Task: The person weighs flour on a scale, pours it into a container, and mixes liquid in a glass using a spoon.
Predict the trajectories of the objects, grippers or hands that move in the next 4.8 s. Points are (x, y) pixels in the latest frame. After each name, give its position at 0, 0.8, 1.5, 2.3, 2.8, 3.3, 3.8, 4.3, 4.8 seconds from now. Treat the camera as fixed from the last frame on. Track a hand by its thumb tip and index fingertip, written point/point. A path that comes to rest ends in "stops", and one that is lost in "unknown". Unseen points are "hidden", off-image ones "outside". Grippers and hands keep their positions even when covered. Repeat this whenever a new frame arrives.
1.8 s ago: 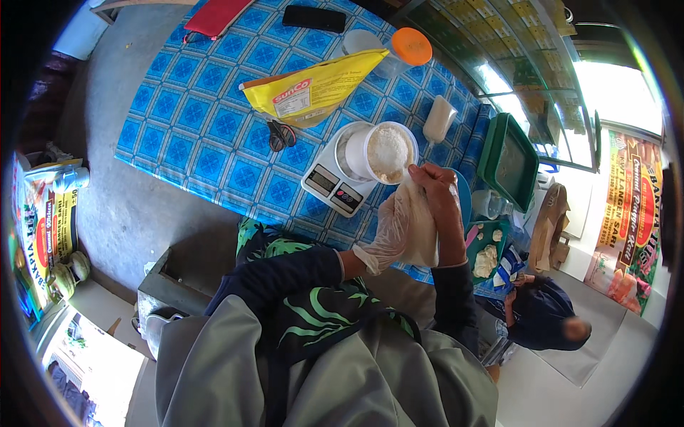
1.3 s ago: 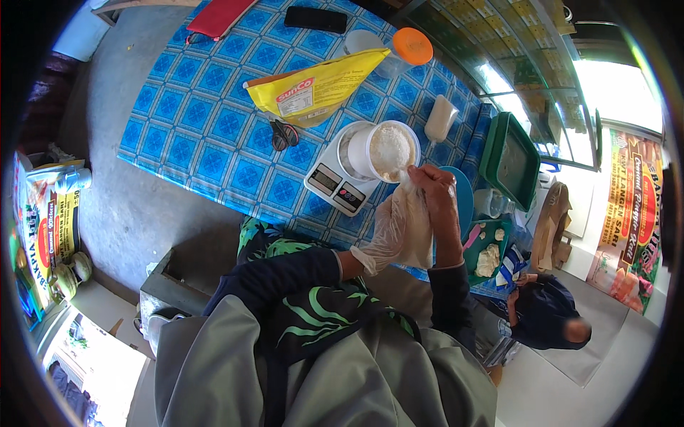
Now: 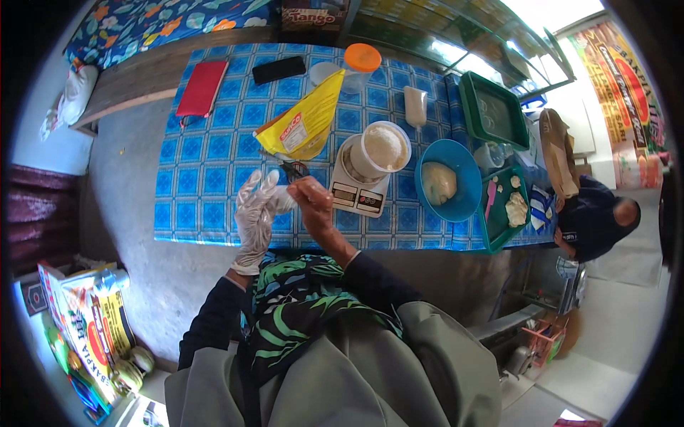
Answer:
small plastic bag of flour: (280, 199) (274, 201) (277, 200) (272, 199) (274, 198) (269, 203) (203, 178) (253, 155) (251, 215)
left hand: (276, 200)/(273, 181) (272, 207)/(267, 193) (272, 199)/(273, 196) (271, 201)/(273, 197) (266, 202)/(267, 187) (264, 208)/(262, 204) (228, 199)/(228, 199) (256, 205)/(263, 210) (256, 202)/(256, 209)
right hand: (292, 191)/(294, 191) (279, 196)/(284, 195) (392, 220)/(393, 216) (272, 201)/(275, 191) (275, 202)/(277, 199) (278, 213)/(276, 209) (231, 273)/(226, 263) (266, 185)/(266, 179) (262, 229)/(256, 223)

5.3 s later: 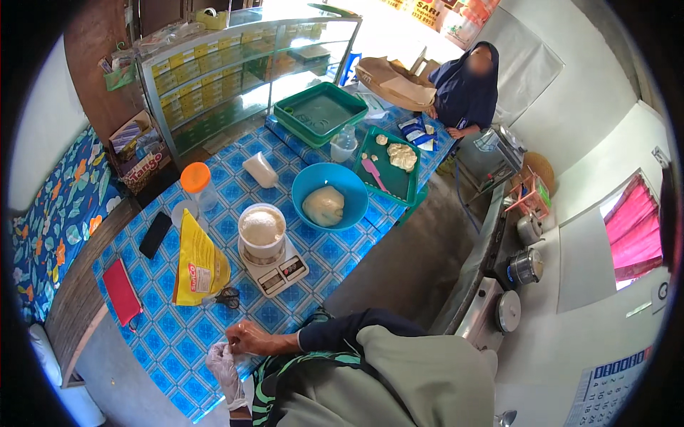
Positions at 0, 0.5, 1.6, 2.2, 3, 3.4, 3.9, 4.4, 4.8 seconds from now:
right hand: (232, 349)/(234, 342) (234, 346)/(236, 343) (237, 346)/(233, 343) (240, 347)/(242, 343) (239, 343)/(236, 337) (236, 341)/(232, 337) (236, 348)/(233, 345) (238, 347)/(232, 343) (246, 347)/(242, 341)

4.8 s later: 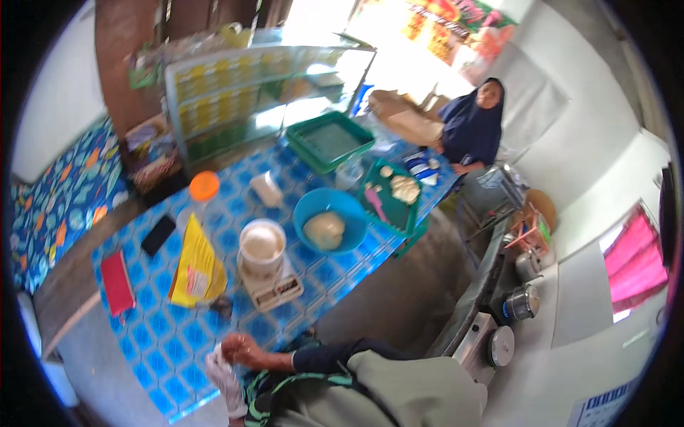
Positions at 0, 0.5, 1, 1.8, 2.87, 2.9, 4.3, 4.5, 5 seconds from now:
small plastic bag of flour: (224, 355) (220, 357) (219, 357) (222, 356) (225, 353) (225, 356) (209, 359) stops
left hand: (217, 351)/(220, 352) (220, 354)/(220, 358) (219, 357)/(220, 357) (223, 362)/(221, 357) (214, 356)/(213, 358) (216, 355)/(213, 354) (207, 343)/(205, 346) (207, 362)/(204, 363) (206, 359)/(207, 356)

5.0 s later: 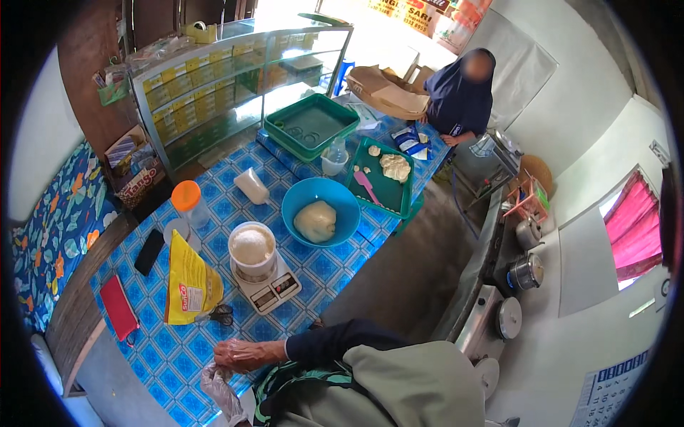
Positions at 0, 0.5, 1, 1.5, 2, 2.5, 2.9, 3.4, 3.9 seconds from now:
small plastic bag of flour: (219, 369) (230, 360) (230, 366) (228, 370) (223, 365) (221, 367) (223, 364) (233, 359) (233, 358)
left hand: (219, 369)/(219, 366) (227, 365)/(225, 365) (227, 366)/(221, 363) (221, 370)/(218, 370) (219, 364)/(216, 366) (213, 363)/(215, 364) (222, 362)/(221, 358) (229, 359)/(224, 354) (218, 359)/(221, 357)
right hand: (229, 370)/(227, 364) (234, 359)/(237, 357) (233, 365)/(230, 361) (232, 369)/(230, 363) (233, 366)/(229, 361) (229, 369)/(227, 360) (222, 361)/(222, 353) (230, 351)/(228, 350) (246, 373)/(216, 345)

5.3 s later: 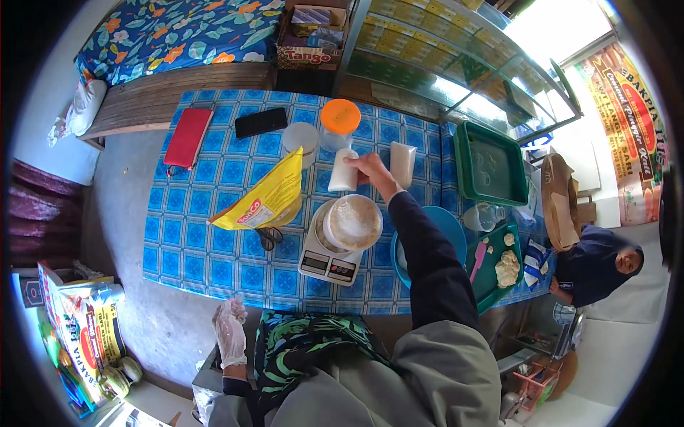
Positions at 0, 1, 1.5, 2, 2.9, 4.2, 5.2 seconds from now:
small plastic bag of flour: (343, 171) (322, 164) stops
sealed plastic bag of white sugar: (402, 164) (353, 159) (341, 163) (341, 163) (340, 162) (345, 161) (345, 161)
small jar with white lid: (300, 141) (300, 141) (297, 139) (263, 143) stops
white plastic tub of flour: (352, 223) (352, 223) (352, 223) (352, 223) (352, 223) (346, 223) (422, 249)
blue bowl with dough: (444, 230) (444, 230) (444, 230) (444, 230) (444, 230) (423, 255) (412, 169)
left hand: (224, 301)/(235, 301) (242, 292)/(249, 292) (228, 300)/(235, 302) (209, 296)/(214, 292) (221, 282)/(228, 279) (327, 235)/(339, 206) (404, 259)/(415, 234)
right hand: (353, 162)/(353, 160) (353, 161)/(358, 146) (302, 133)/(308, 124) (325, 156)/(330, 149) (356, 164)/(354, 153) (410, 288)/(411, 281) (427, 298)/(425, 293)

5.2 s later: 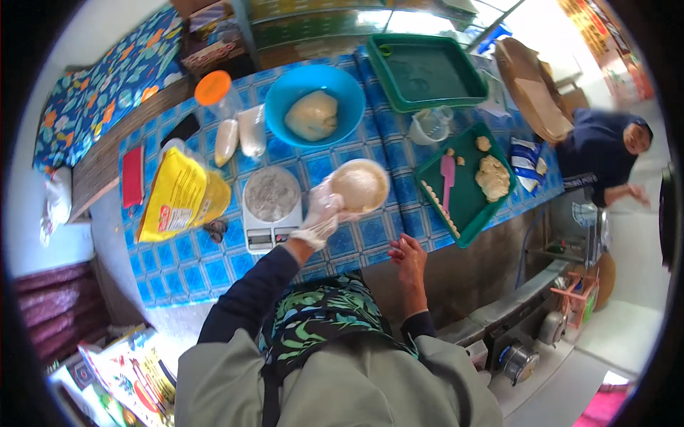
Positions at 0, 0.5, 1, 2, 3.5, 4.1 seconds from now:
white plastic tub of flour: (357, 188) (372, 181) stops
white digital kitchen scale: (273, 209) (273, 209) (273, 209) (292, 229) hidden hidden
left hand: (340, 205)/(348, 173) (306, 223)/(306, 213) (259, 239)/(257, 227) (269, 247)/(268, 253) (271, 263)/(271, 268) (251, 280)/(253, 288)
right hand: (402, 239)/(400, 234) (329, 257)/(322, 242) (292, 254)/(284, 232) (301, 242)/(315, 226) (321, 238)/(325, 232) (314, 236)/(316, 234)

